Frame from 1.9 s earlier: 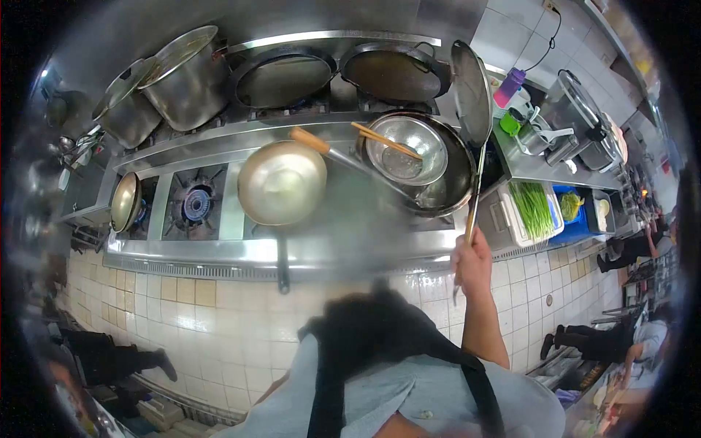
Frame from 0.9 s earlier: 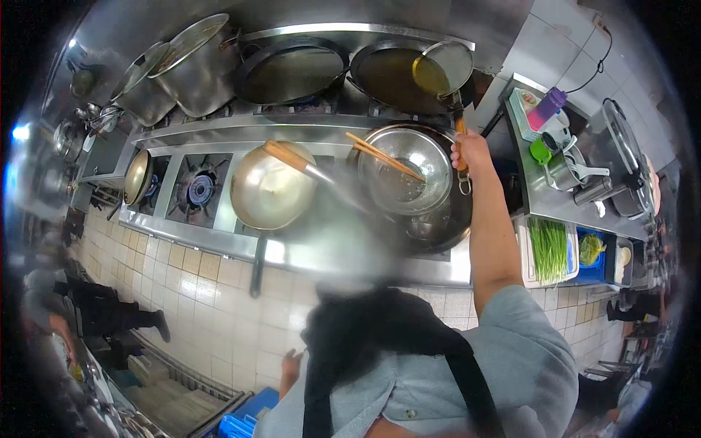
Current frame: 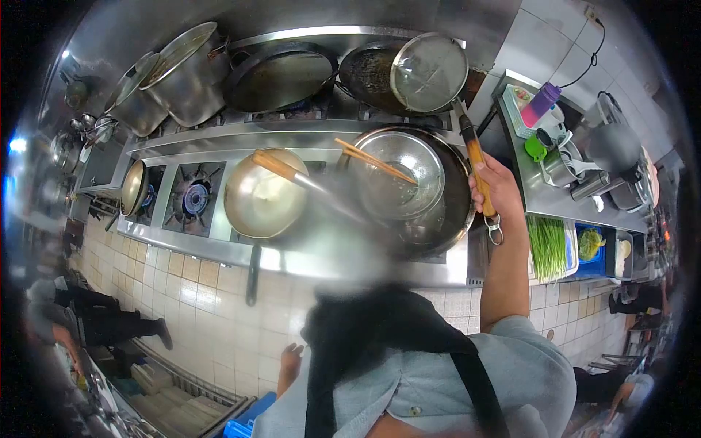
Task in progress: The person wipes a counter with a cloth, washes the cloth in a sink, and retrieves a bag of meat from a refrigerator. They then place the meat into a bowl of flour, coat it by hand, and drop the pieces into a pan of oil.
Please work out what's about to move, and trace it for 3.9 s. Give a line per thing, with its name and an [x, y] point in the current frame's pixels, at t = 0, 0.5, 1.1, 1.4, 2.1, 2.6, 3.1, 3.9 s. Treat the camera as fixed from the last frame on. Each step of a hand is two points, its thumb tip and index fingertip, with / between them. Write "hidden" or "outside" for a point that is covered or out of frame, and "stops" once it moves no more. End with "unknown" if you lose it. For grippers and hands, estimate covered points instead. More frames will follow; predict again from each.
mesh skimmer with wooden handle: [432, 77] [452, 72] [399, 85] [404, 87] [443, 84] [466, 146] [450, 162] hidden
left hand: [300, 349]/[298, 339] [299, 358]/[299, 347] [301, 359]/[303, 357] [303, 358]/[302, 349] [305, 356]/[301, 350] [302, 339]/[294, 333] [282, 362]/[275, 356] [267, 378]/[261, 373]
right hand: [478, 161]/[470, 152] [468, 140]/[464, 131] [433, 139]/[430, 140] [447, 151]/[444, 146] [494, 206]/[491, 182] [515, 295]/[521, 264] [482, 305]/[495, 277] [306, 282]/[304, 268]

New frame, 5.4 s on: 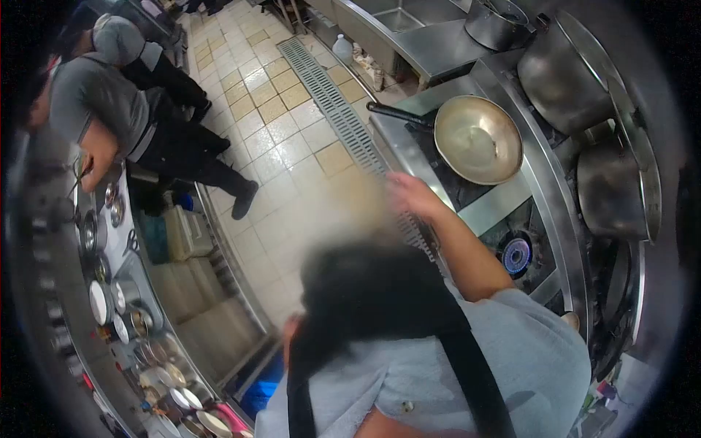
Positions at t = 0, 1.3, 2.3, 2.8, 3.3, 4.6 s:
golden frying pan with black handle: [478, 139] outside outside outside stops
left hand: [308, 320]/[302, 310] [303, 42]/[311, 38] outside outside outside outside
right hand: [389, 185]/[388, 175] [363, 3]/[359, 9] outside outside outside outside/[449, 1]

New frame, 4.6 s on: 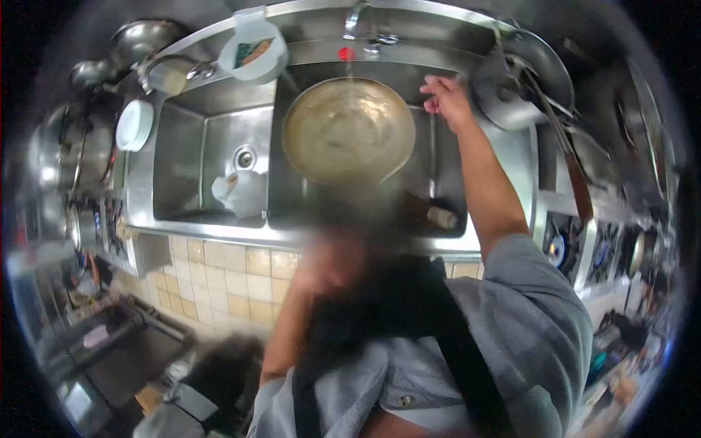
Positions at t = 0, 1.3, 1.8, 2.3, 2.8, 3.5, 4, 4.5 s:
golden frying pan with black handle: [348, 134] [555, 260] [573, 264] stops
left hand: [344, 243]/[348, 232] [496, 315]/[499, 312] [540, 309]/[538, 305] [479, 281]/[476, 270] [331, 269]/[326, 272] [344, 248]/[344, 239] [406, 278]/[406, 274] [443, 288]/[439, 285]
right hand: [430, 75]/[426, 78] [487, 357]/[484, 356] [463, 366]/[461, 365] [474, 355]/[471, 353] [451, 347]/[450, 344] [436, 361]/[433, 363] [435, 385]/[432, 385] [416, 383]/[418, 379]

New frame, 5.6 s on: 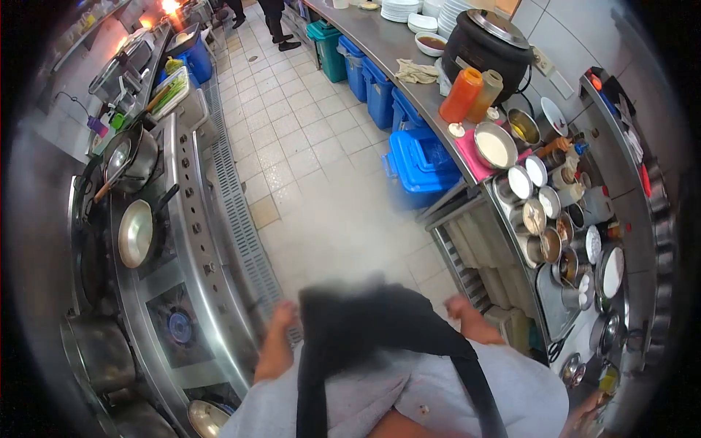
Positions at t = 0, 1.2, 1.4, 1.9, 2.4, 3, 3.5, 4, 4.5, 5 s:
beige cloth: [416, 72] [409, 61] [394, 44] [395, 39] [361, 18] [371, 14] [344, 13] [400, 40] [414, 42] [406, 128]
left hand: [295, 309]/[295, 303] [261, 167]/[262, 169] [266, 171]/[266, 173] [245, 116]/[245, 118] [260, 79]/[261, 84] [263, 69]/[264, 74] [266, 64]/[270, 63] [287, 55]/[289, 58] [297, 57]/[300, 58] [317, 50]/[319, 52]
right hand: [447, 309]/[446, 304] [390, 61]/[409, 60] [378, 46]/[394, 45] [383, 38]/[402, 34] [368, 22]/[368, 15] [370, 16]/[373, 12] [345, 16]/[348, 11] [389, 41]/[399, 40] [406, 47]/[415, 45] [399, 115]/[401, 123]

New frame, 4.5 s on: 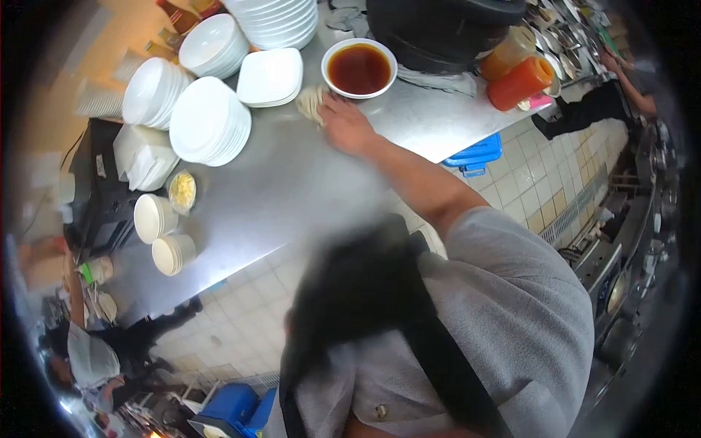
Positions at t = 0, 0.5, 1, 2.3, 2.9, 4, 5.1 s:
beige cloth: [313, 104] [509, 158] [425, 342] [481, 315] [531, 292] [643, 271] [642, 240]
left hand: [298, 307]/[294, 301] [276, 278]/[275, 273] [282, 269]/[284, 262] [473, 155]/[476, 153] [535, 165]/[533, 165] [594, 158]/[591, 158] [638, 208]/[636, 208]
right hand: [334, 121]/[325, 105] [503, 165]/[505, 163] [441, 327]/[444, 329] [492, 313]/[490, 312] [541, 284]/[536, 287] [646, 279]/[646, 281] [641, 238]/[641, 237]

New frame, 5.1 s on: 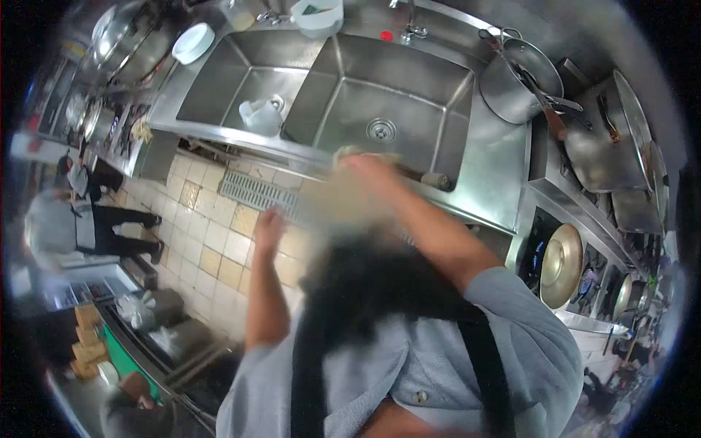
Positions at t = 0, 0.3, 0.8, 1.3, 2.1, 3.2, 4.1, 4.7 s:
beige cloth: [353, 159] [363, 139] [440, 139] [434, 157] [377, 45] [332, 13] [379, 43] [371, 43]
left hand: [278, 210]/[276, 203] [322, 142]/[323, 135] [425, 33]/[421, 42] [426, 32]/[429, 41] [377, 32]/[379, 36] outside [379, 24]/[381, 27] [362, 18]/[371, 21]
right hand: [355, 168]/[347, 163] [401, 117]/[395, 111] [456, 153]/[455, 145] [464, 161]/[466, 158] [384, 35]/[389, 32] [434, 142]/[437, 144] [390, 40]/[389, 47] [386, 41]/[383, 49]

